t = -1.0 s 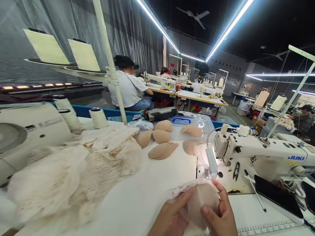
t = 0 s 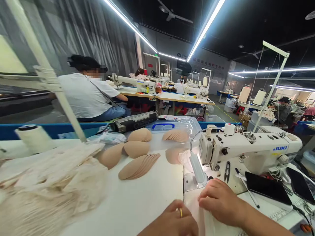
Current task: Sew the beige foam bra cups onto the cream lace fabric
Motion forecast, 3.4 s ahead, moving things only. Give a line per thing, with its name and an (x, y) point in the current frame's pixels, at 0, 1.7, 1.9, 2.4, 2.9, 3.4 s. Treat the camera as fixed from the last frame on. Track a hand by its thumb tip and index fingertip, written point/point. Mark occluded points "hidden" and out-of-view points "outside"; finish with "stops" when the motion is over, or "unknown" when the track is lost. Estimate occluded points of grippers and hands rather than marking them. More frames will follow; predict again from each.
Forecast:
beige foam bra cup: (195, 210) (198, 200) (197, 197) (198, 192) stops
cream lace fabric piece: (202, 220) (200, 214) (198, 211) (199, 203) (198, 198) (195, 196)
left hand: outside (186, 215)/(186, 216) (185, 209)/(184, 210) (180, 206)/(185, 203) (186, 203)/(191, 199) (188, 200)/(188, 197)
right hand: (202, 204)/(196, 211) (213, 188)/(204, 191) (213, 189)/(204, 195) (216, 187)/(210, 192) (216, 180)/(210, 185) (200, 203)/(197, 195)

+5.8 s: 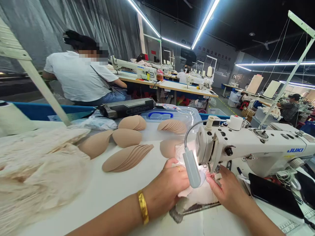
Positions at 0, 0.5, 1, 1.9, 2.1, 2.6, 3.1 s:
beige foam bra cup: (195, 185) (195, 184) (193, 182) (192, 176) (192, 174) (190, 170) (177, 163)
cream lace fabric piece: (190, 187) (189, 186) (187, 183) (185, 170) (184, 167) (185, 170) (171, 165)
right hand: (212, 177)/(208, 180) (211, 177)/(208, 179) (212, 179)/(208, 181) (204, 190)/(205, 197) (204, 189)/(204, 194) (205, 186)/(203, 190) (206, 185)/(204, 192)

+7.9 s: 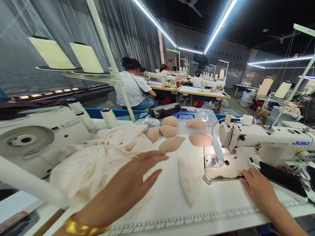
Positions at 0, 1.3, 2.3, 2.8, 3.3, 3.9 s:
cream lace piece with sheer lining: (190, 177) (194, 189) (200, 186) (198, 206) (198, 175) (210, 171)
beige foam bra cup: hidden (167, 145) (189, 173) (195, 203) (193, 175) (208, 170)
left hand: (156, 168)/(165, 157) (179, 156)/(179, 155) (200, 165)/(198, 167) (208, 204)/(202, 193) unknown
right hand: (242, 176)/(241, 174) (207, 165)/(208, 176) (206, 169)/(205, 174) (212, 191)/(208, 194) (210, 174)/(204, 180) (221, 173)/(216, 179)

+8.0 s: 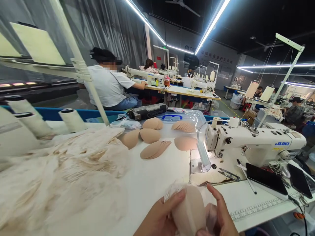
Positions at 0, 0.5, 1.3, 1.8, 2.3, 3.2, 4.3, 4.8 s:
cream lace piece with sheer lining: (176, 191) (198, 197) (200, 196) (201, 194) (202, 185) (205, 176) (202, 176) (203, 172)
beige foam bra cup: (190, 210) (201, 186) (201, 181) (201, 180) (202, 176) (203, 172) (203, 178) (204, 175)
left hand: (186, 191)/(194, 193) (186, 199)/(189, 203) (185, 191)/(189, 195) (188, 186)/(190, 191) (190, 176)/(191, 185) unknown
right hand: (199, 234)/(206, 186) (205, 175)/(205, 181) (210, 174)/(206, 179) (214, 174)/(205, 177) (208, 182)/(204, 187) (216, 167)/(213, 172) (213, 175)/(204, 174) (215, 173)/(206, 171)

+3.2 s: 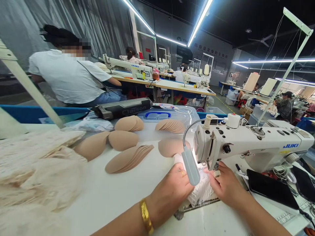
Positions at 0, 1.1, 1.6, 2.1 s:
cream lace piece with sheer lining: (198, 190) (195, 189) (195, 185) (194, 183)
beige foam bra cup: (196, 185) (195, 192) (196, 189) (196, 185)
right hand: (212, 176)/(209, 184) (209, 186)/(197, 185) (211, 184)/(199, 182) (212, 176)/(204, 175)

